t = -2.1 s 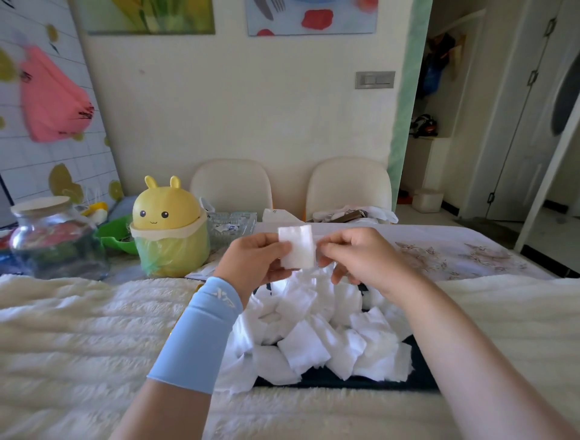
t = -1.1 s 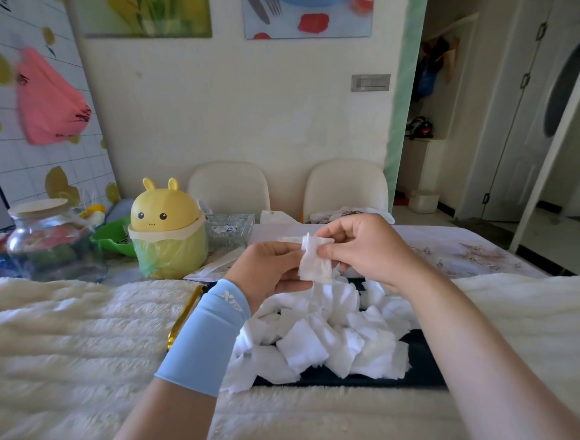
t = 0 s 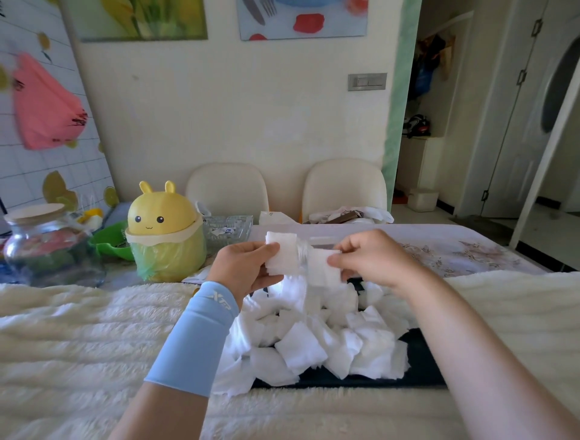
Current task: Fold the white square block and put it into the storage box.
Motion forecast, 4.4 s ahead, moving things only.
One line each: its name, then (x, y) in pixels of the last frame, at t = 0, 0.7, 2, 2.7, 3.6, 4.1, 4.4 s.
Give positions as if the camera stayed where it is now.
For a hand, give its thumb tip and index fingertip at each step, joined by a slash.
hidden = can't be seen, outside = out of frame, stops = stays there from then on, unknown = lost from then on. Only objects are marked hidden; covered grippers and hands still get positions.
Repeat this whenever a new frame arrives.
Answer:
stack of white cotton pads: (283, 253) (301, 252) (292, 256) (286, 252) (285, 251) (295, 253) (299, 256)
white cotton pad: (324, 268) (311, 252) (301, 250) hidden hidden hidden hidden
white cotton pad: hidden hidden hidden hidden (327, 258) (310, 256) (324, 247)
left hand: (276, 247)/(278, 250) (294, 242)/(309, 248) (288, 251)/(295, 250) (281, 253)/(284, 251) (281, 249)/(281, 250) (293, 243)/(301, 250) (289, 251)/(295, 247)
right hand: (329, 261)/(333, 262) (316, 241)/(316, 243) (307, 248)/(307, 251) (309, 253)/(319, 259) (325, 260)/(324, 255) (312, 250)/(312, 251) (327, 238)/(327, 245)

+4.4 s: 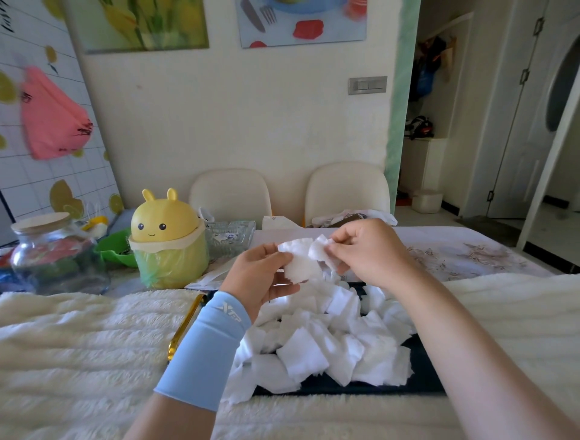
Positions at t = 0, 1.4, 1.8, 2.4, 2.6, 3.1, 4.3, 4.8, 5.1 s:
white cotton pad: (324, 252) (307, 261) (305, 265) hidden hidden hidden (319, 228) (305, 250) (304, 253)
left hand: (289, 256)/(295, 253) (290, 258)/(299, 258) (289, 260)/(300, 259) (294, 257)/(302, 249) (293, 249)/(300, 246) (287, 238)/(300, 239) (283, 243)/(295, 245) (283, 241)/(299, 244) (288, 253)/(299, 248)
right hand: (327, 244)/(327, 250) (318, 246)/(317, 211) (312, 251)/(303, 229) (312, 245)/(314, 232) (297, 244)/(307, 235) (306, 238)/(310, 235) (334, 213)/(329, 215) (309, 230)/(309, 226) (303, 237)/(309, 229)

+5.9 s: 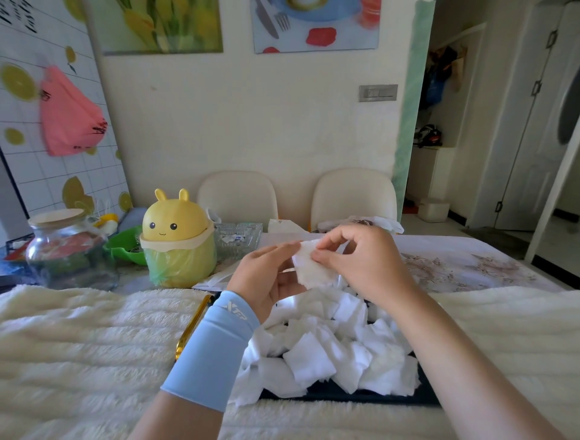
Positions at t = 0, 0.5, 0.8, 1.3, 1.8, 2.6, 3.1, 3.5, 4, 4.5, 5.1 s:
stack of white cotton pads: (313, 266) (306, 270) (315, 268) (303, 277) (284, 262) (315, 272) (275, 256) (282, 262) (316, 278) (321, 278) (332, 241)
white cotton pad: (315, 262) (319, 240) (317, 265) hidden hidden hidden hidden hidden hidden hidden hidden
white cotton pad: (308, 360) (308, 360) (308, 360) (308, 360) (310, 309) (315, 272) hidden hidden hidden hidden hidden
white cotton pad: hidden hidden hidden hidden hidden (302, 335) (299, 338) (307, 278) (318, 275) hidden hidden
left hand: (296, 247)/(307, 249) (292, 249)/(301, 254) (296, 247)/(311, 251) (299, 284)/(302, 268) (282, 265)/(282, 256) (316, 281)/(319, 264) (278, 270)/(275, 260) (275, 263)/(275, 260) (308, 270)/(316, 270) (317, 289)/(308, 263) (319, 242)/(317, 238)
right hand: (312, 254)/(318, 248) (329, 229)/(329, 230) (317, 248)/(321, 242) (312, 257)/(316, 244) (308, 305)/(309, 296) (314, 252)/(317, 236) (304, 373)/(285, 335) (310, 270)/(304, 277) (317, 268)/(315, 242) (321, 276)/(314, 257) (341, 241)/(345, 240)

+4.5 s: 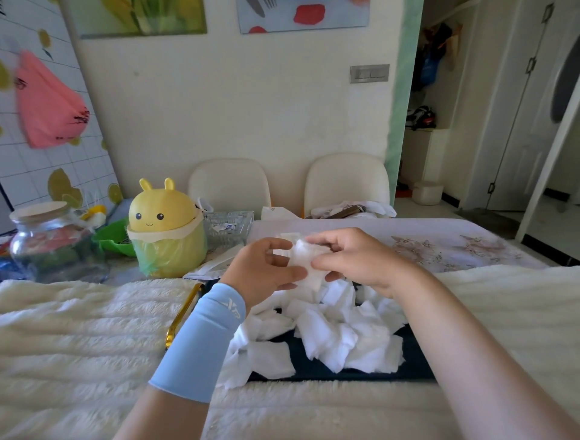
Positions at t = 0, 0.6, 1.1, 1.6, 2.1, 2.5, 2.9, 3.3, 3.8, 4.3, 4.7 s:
stack of white cotton pads: (308, 263) (321, 227) (310, 247) (308, 243) (312, 243) hidden hidden hidden hidden hidden hidden
stack of white cotton pads: hidden hidden hidden hidden hidden (321, 256) (331, 245) (309, 242) (301, 248) (306, 249) (320, 250)
white cotton pad: hidden hidden hidden hidden hidden hidden hidden hidden (335, 237) (322, 246) hidden
left hand: (304, 274)/(295, 249) (308, 228)/(307, 224) (302, 247)/(304, 237) (310, 249)/(304, 232) (306, 228)/(307, 222) (319, 258)/(320, 248) (326, 249)/(327, 248) (300, 247)/(305, 248) (292, 255)/(297, 250) (300, 249)/(308, 251) (323, 248)/(326, 251)
right hand: (308, 261)/(300, 242) (330, 226)/(334, 225) (305, 244)/(319, 246) (315, 236)/(309, 242) (333, 232)/(316, 235) (327, 259)/(326, 256) (331, 234)/(328, 229) (345, 265)/(318, 263) (337, 238)/(340, 240) (319, 245)/(326, 245) (315, 249)/(319, 227)

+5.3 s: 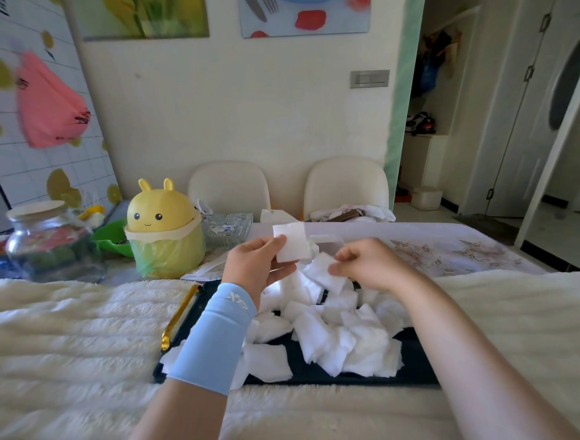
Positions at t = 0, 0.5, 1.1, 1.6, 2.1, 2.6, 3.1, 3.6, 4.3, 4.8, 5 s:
stack of white cotton pads: (292, 242) (296, 246) (313, 251) (293, 249) (302, 253) (320, 259) (297, 250) (286, 246) (304, 247) (308, 248) (309, 250)
white cotton pad: (326, 272) (315, 238) (314, 250) hidden hidden hidden hidden hidden hidden hidden hidden
white cotton pad: hidden (340, 303) (340, 303) (337, 295) (328, 250) hidden hidden hidden hidden hidden hidden
white cotton pad: hidden hidden hidden hidden (338, 297) (338, 297) (337, 298) (328, 275) (313, 240) hidden hidden
left hand: (283, 240)/(287, 245) (292, 243)/(298, 246) (312, 260)/(317, 250) (286, 245)/(290, 249) (301, 249)/(304, 253) (321, 262)/(325, 255) (296, 251)/(296, 253) (281, 242)/(285, 247) (301, 245)/(309, 244) (306, 242)/(312, 247) (299, 236)/(309, 246)
right hand: (328, 271)/(332, 266) (316, 243)/(313, 240) (315, 245)/(313, 234) (332, 295)/(331, 280) (327, 246)/(322, 235) (314, 250)/(314, 232) (340, 310)/(326, 289) (323, 271)/(323, 272) (315, 234)/(320, 237) (314, 234)/(318, 228) (317, 241)/(319, 229)

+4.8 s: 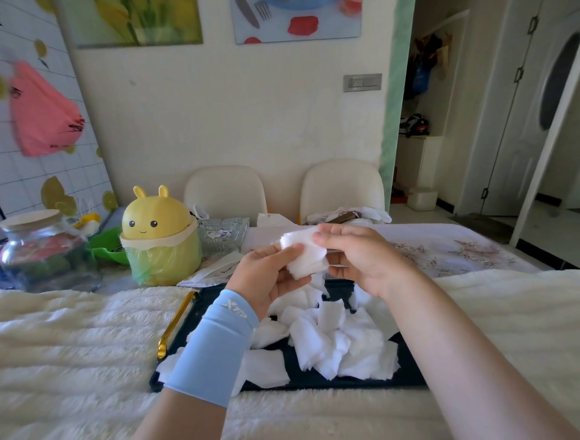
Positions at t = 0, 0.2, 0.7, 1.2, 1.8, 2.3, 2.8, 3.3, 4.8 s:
stack of white cotton pads: (304, 252) (304, 254) (297, 250) (308, 259) (307, 250) (307, 247) (300, 247) (317, 257) (319, 219)
white cotton pad: (331, 315) (331, 315) (334, 306) (309, 244) (305, 232) (303, 233) (327, 226) hidden hidden
left hand: (301, 247)/(307, 251) (294, 241)/(304, 251) (289, 245)/(294, 252) (297, 249)/(305, 252) (300, 246)/(310, 241) (303, 248)/(310, 244) (297, 264)/(300, 249) (309, 272)/(317, 254) (308, 221)/(303, 208)
right hand: (309, 238)/(313, 232) (312, 245)/(314, 233) (331, 307)/(335, 300) (308, 244)/(312, 240) (308, 226)/(317, 229) (312, 227)/(317, 223) (332, 218)/(332, 218) (315, 251)/(312, 226) (323, 213)/(324, 213)

